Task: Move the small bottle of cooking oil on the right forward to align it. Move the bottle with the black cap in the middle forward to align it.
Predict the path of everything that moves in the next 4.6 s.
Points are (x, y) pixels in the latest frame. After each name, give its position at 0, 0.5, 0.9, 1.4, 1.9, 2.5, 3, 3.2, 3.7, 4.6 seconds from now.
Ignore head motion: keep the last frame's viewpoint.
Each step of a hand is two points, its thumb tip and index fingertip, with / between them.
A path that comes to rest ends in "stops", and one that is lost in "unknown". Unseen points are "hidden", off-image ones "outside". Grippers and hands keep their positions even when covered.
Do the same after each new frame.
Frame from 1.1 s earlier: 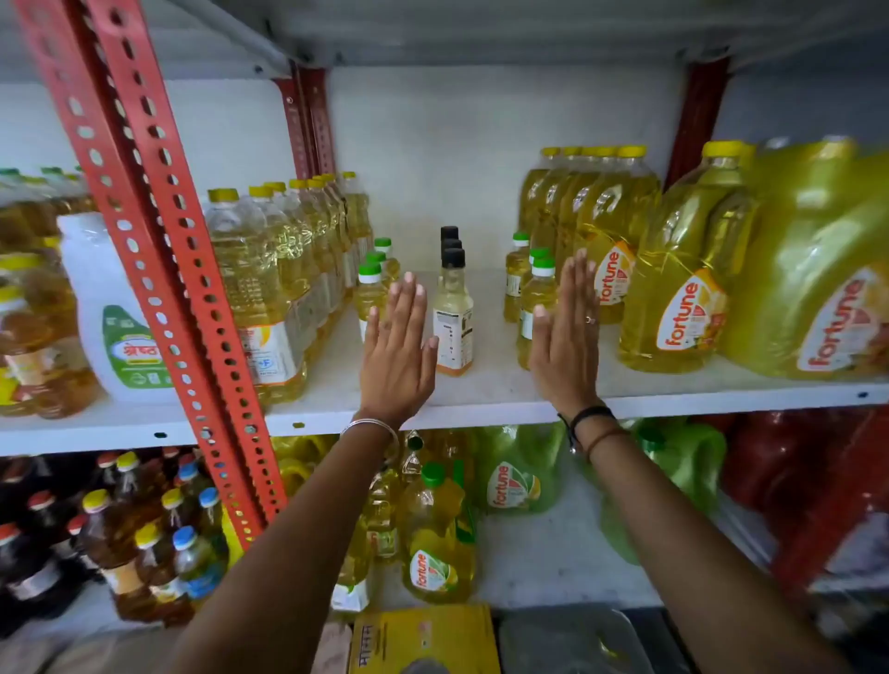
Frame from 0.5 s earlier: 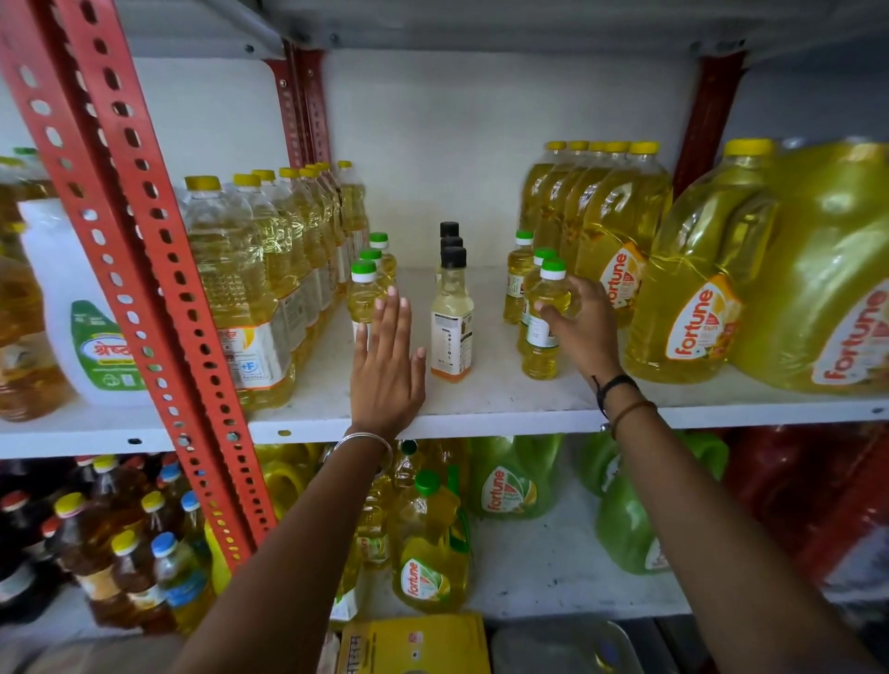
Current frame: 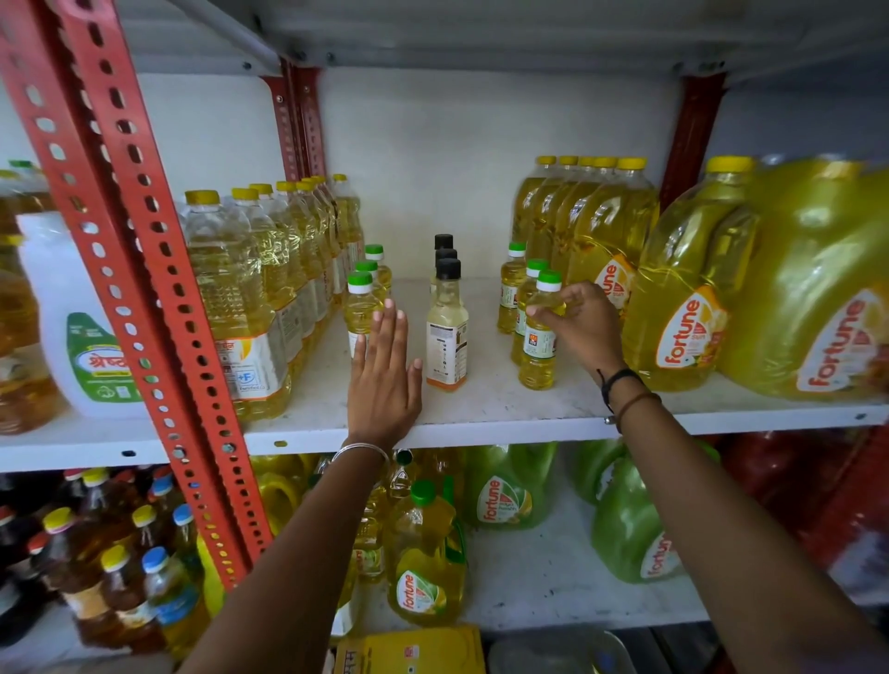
small green-capped oil bottle: (542, 333) (538, 333) (542, 335) (558, 353) (559, 354) (564, 348) stops
small black-capped bottle: (446, 329) (446, 329) (446, 329) (446, 329) (446, 329) (445, 329) (446, 330) (443, 330) (450, 330) (457, 348)
left hand: (414, 354)/(396, 310) (414, 354)/(397, 310) (414, 354)/(396, 310) (415, 357)/(400, 312) (402, 359)/(384, 315) (369, 366)/(352, 319) stops
right hand: (529, 306)/(556, 298) (522, 305)/(551, 296) (525, 313)/(538, 303) (542, 330)/(549, 313) (545, 315)/(597, 278) (450, 301)/(464, 282) (443, 300)/(453, 287) (438, 302)/(454, 289) (438, 302)/(459, 295) (450, 311)/(455, 305)

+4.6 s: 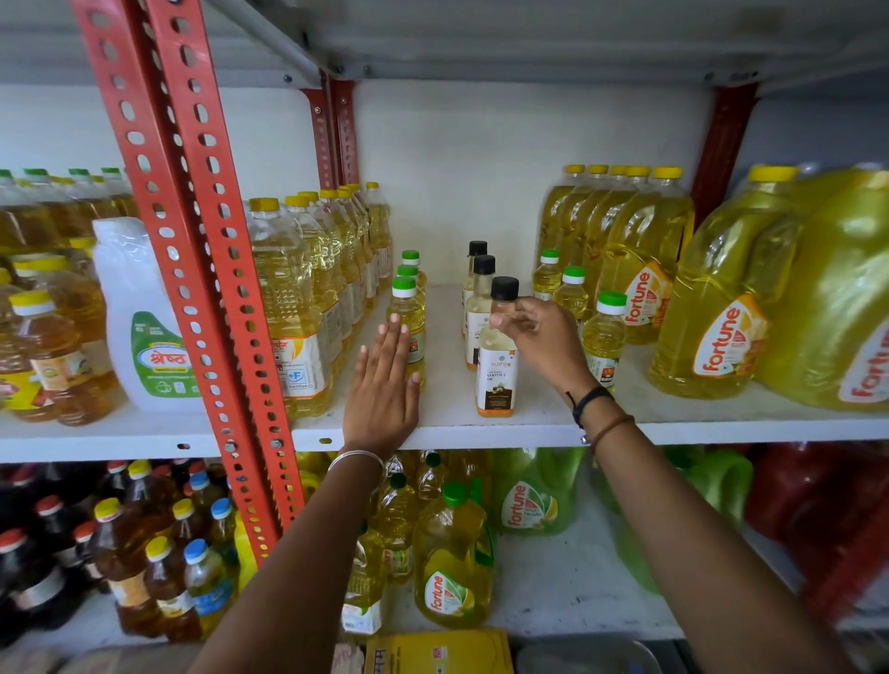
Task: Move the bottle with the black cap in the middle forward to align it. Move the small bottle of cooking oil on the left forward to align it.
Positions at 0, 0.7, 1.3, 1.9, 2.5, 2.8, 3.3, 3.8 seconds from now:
small green-capped oil bottle: (408, 332) (408, 332) (408, 332) (399, 340) (396, 343) (397, 343) (392, 359) (390, 362)
left hand: (414, 371)/(400, 326) (414, 369)/(400, 324) (316, 314)/(299, 259) (314, 322)/(306, 268) stops
right hand: (493, 315)/(496, 309) (494, 321)/(500, 313) (424, 298)/(439, 280) (384, 330)/(406, 306) (372, 318)/(408, 307) (375, 320)/(395, 306) (371, 331)/(389, 312) (371, 334)/(391, 314)

